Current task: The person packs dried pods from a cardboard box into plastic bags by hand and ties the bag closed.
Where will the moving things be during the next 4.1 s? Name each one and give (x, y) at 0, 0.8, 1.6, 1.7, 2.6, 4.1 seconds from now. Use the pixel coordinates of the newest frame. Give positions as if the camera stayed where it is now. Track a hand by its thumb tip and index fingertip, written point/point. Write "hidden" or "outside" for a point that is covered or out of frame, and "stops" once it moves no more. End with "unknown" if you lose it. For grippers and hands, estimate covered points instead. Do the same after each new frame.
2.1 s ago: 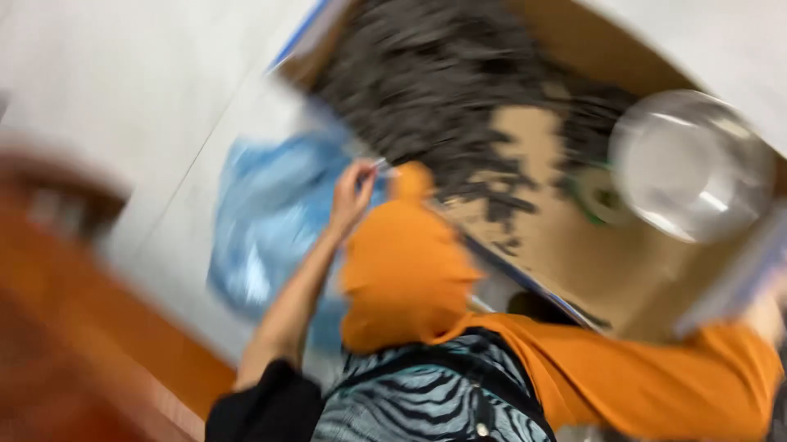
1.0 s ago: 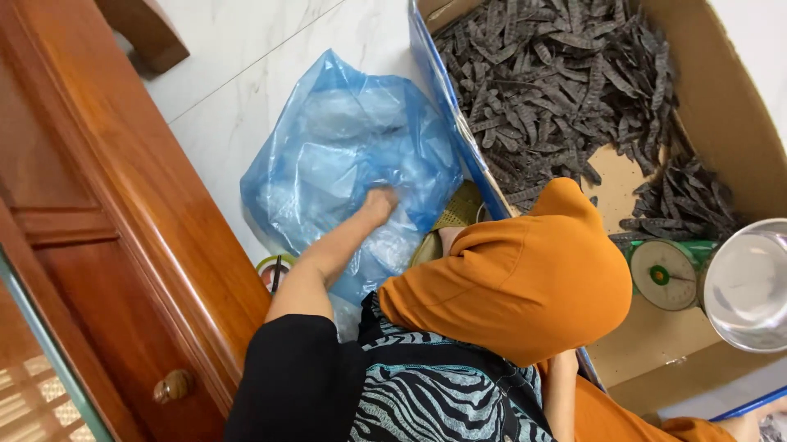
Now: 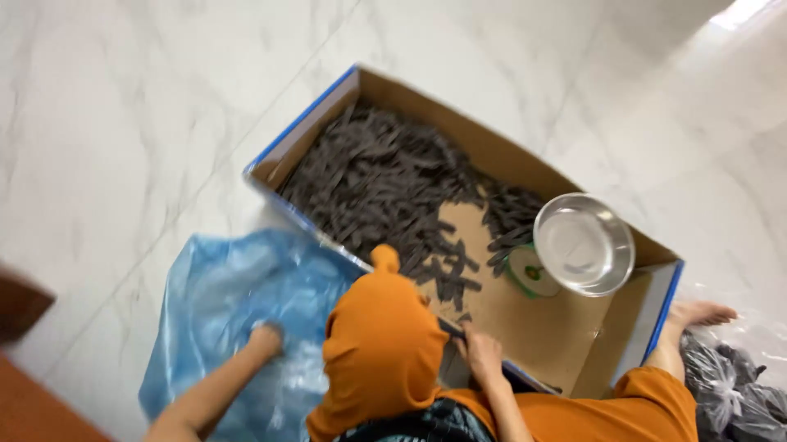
small clear plastic bag: hidden hidden (294, 356) (298, 360) (493, 184) (392, 257)
left hand: (291, 331)/(291, 326) (299, 336)/(306, 334) (291, 348)/(286, 349) (298, 340)/(291, 342) (458, 126)/(443, 125) (352, 242)/(371, 242)
right hand: (458, 341)/(464, 328) (455, 344)/(460, 332) (454, 343)/(460, 332) (454, 344)/(460, 334) (496, 233)/(504, 216) (415, 283)/(402, 257)

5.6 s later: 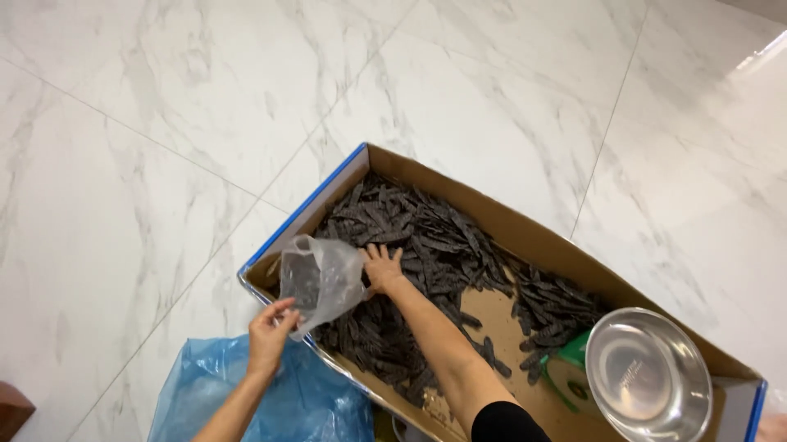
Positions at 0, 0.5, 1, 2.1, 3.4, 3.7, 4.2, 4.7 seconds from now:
small clear plastic bag: (321, 281) (318, 288) (317, 274) (466, 382) (410, 363) (435, 384) (436, 374) (469, 372)
handful of dark dried pods: hidden hidden hidden hidden hidden hidden (538, 402) (481, 375)
left hand: (296, 313)/(294, 299) (281, 311)/(279, 297) (291, 304)/(289, 289) (419, 349)/(425, 332) (406, 359)/(406, 335) (415, 370)/(417, 347) (401, 365)/(412, 353) (442, 392)/(449, 355)
right hand: (368, 296)/(365, 254) (361, 287)/(359, 259) (361, 303)/(366, 275) (473, 405)/(476, 382) (501, 405)/(510, 395) (501, 407)/(524, 390) (531, 420)/(540, 409) (466, 385)/(459, 379)

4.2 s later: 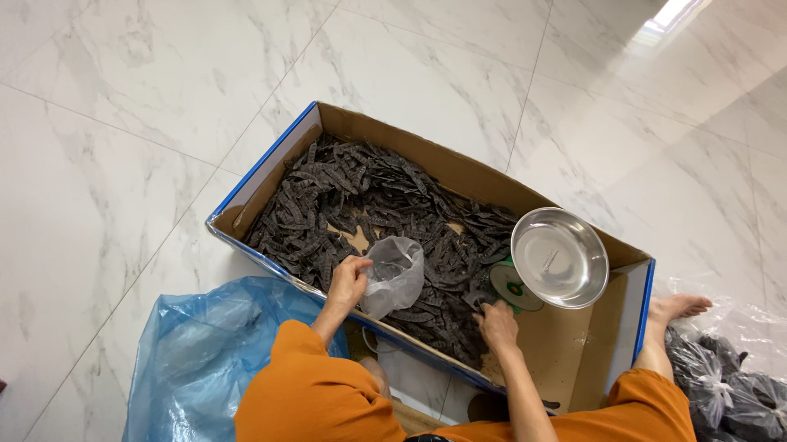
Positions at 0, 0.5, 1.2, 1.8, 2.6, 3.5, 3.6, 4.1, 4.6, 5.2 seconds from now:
small clear plastic bag: (392, 275) (416, 262) (398, 280) (379, 248) (392, 277) stops
handful of dark dried pods: (481, 301) (427, 266) (394, 279) hidden hidden hidden hidden hidden hidden hidden
left hand: (363, 270)/(371, 261) (396, 280)/(399, 251) (373, 287)/(379, 254) (373, 234)/(375, 196) (369, 279)/(370, 249) (369, 273)/(369, 244) (370, 273)/(371, 244) (379, 275)/(383, 240) (383, 273)/(389, 240) (384, 273)/(390, 240)
right hand: (476, 315)/(483, 307) (415, 275)/(410, 272) (400, 292)/(402, 264) (436, 326)/(451, 297) (431, 313)/(446, 296) (465, 355)/(470, 339) (455, 351)/(460, 335) (443, 349)/(443, 341) (472, 338)/(471, 319) (430, 322)/(427, 314)

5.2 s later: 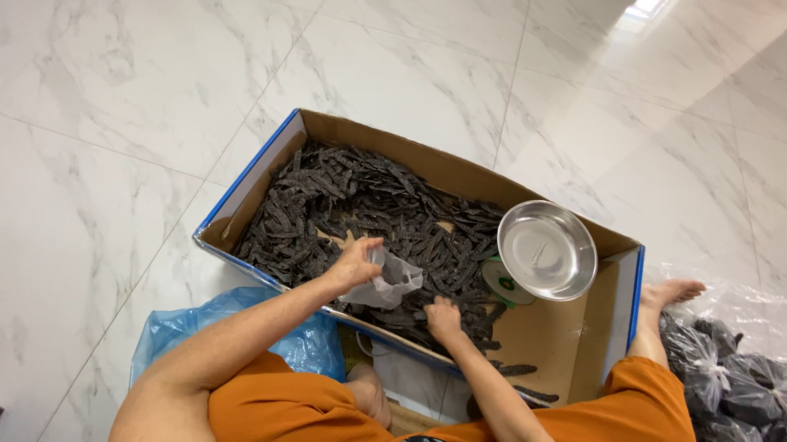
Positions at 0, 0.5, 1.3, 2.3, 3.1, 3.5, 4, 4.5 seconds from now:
small clear plastic bag: (385, 279) (396, 234) (384, 291) (370, 271) (376, 270) (406, 269) (404, 282) (404, 284)
handful of dark dried pods: (435, 316) (494, 282) (388, 277) hidden hidden hidden hidden hidden
handful of dark dried pods: hidden hidden hidden hidden hidden (462, 287) (455, 254) (397, 289)
left hand: (377, 271)/(382, 237) (378, 237)/(389, 198) (377, 278)/(385, 243) (333, 269)/(344, 235) (345, 271)/(360, 237) (379, 273)/(399, 236) (370, 291)/(382, 255) (370, 290)/(377, 251)
right hand: (430, 316)/(426, 308) (474, 286)/(476, 279) (383, 288)/(383, 265) (457, 300)/(464, 292) (416, 272)/(438, 253) (447, 294)/(462, 280) (444, 266)/(448, 254) (411, 307)/(405, 284)

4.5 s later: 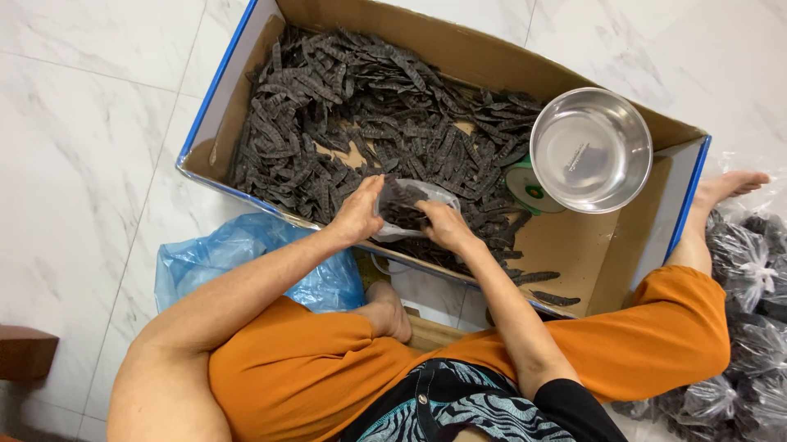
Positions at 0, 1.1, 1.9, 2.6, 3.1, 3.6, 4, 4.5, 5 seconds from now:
small clear plastic bag: (414, 209) (388, 201) (390, 198) (411, 200) (386, 206) (390, 204) (386, 200) (389, 208) (345, 172)
handful of dark dried pods: hidden hidden (464, 201) (467, 209) (385, 203) (381, 206) hidden hidden hidden
left hand: (378, 218)/(381, 173) (346, 204)/(355, 170) (346, 205)/(355, 170) (386, 213)/(398, 174) (361, 211)/(365, 173) (364, 219)/(381, 191) (334, 197)/(340, 193) (352, 179)/(358, 170) (347, 149)/(349, 133)
right hand: (425, 229)/(416, 206) (469, 243)/(473, 238) (458, 216)/(461, 205) (480, 217)/(483, 201) (397, 213)/(389, 199) (378, 209)/(375, 181) (415, 222)/(424, 209) (430, 207)/(427, 198) (404, 247)/(398, 212)

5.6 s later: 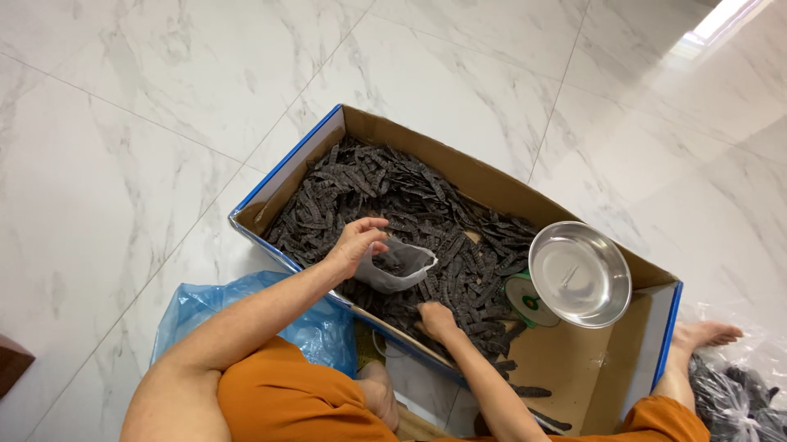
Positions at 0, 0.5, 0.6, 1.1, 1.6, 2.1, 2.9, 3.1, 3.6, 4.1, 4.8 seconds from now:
small clear plastic bag: (396, 264) (397, 265) (398, 264) (399, 265) (421, 271) (431, 292) (432, 290) (429, 289) (427, 283) (431, 288) (374, 206)
handful of dark dried pods: hidden hidden hidden hidden (438, 324) (469, 334) (466, 336) (469, 325) (419, 276) (414, 289) hidden
left hand: (384, 233)/(387, 222) (384, 234)/(387, 225) (384, 235)/(387, 225) (386, 234)/(389, 226) (411, 239)/(415, 227) (410, 272)/(415, 266) (410, 265)/(414, 259) (410, 264)/(412, 258) (405, 266)/(405, 254) (407, 274)/(410, 266) (360, 188)/(361, 178)
right hand: (418, 323)/(422, 312) (402, 332)/(418, 311) (401, 332)/(412, 312) (405, 333)/(414, 319) (444, 341)/(440, 317) (461, 343)/(471, 319) (472, 354)/(471, 318) (462, 335)/(464, 310) (408, 286)/(411, 275) (417, 283)/(415, 274) (441, 305)/(451, 291)

